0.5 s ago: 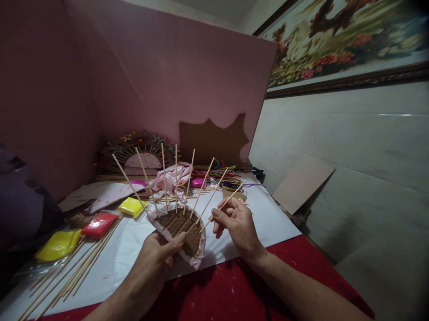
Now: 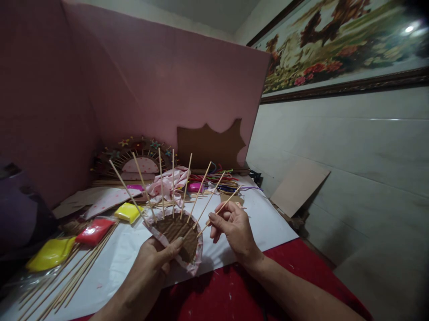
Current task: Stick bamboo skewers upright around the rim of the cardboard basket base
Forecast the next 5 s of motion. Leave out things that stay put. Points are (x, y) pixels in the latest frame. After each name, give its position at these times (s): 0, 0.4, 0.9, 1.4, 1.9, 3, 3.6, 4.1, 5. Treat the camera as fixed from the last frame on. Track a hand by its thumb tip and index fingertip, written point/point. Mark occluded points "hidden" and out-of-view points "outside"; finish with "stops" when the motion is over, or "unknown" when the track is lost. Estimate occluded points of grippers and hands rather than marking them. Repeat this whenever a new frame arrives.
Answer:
bamboo skewer: (220, 210) (219, 211) (219, 211) (219, 212) (219, 212) (219, 212) (220, 212) (221, 209) (244, 203)
left hand: (189, 234)/(192, 225) (188, 235)/(191, 224) (189, 236)/(192, 230) (189, 235)/(192, 226) (188, 236)/(192, 224) (187, 235)/(192, 222) (188, 235)/(192, 225) (187, 235)/(190, 225) (180, 244)/(185, 222)
right hand: (210, 212)/(218, 211) (210, 212)/(219, 212) (211, 212)/(218, 212) (210, 212)/(218, 212) (210, 212)/(218, 212) (210, 212)/(219, 212) (211, 213)/(219, 212) (218, 207)/(213, 213) (195, 210)/(196, 210)

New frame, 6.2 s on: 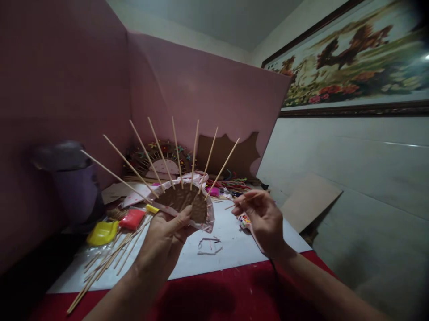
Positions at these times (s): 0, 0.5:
semicircular cardboard base with pink trim: (186, 204) (204, 217)
bamboo skewer: (223, 166) (233, 190)
bamboo skewer: (243, 202) (254, 207)
left hand: (196, 207)/(192, 200) (215, 220)/(211, 225)
right hand: (242, 205)/(243, 201) (244, 210)/(247, 212)

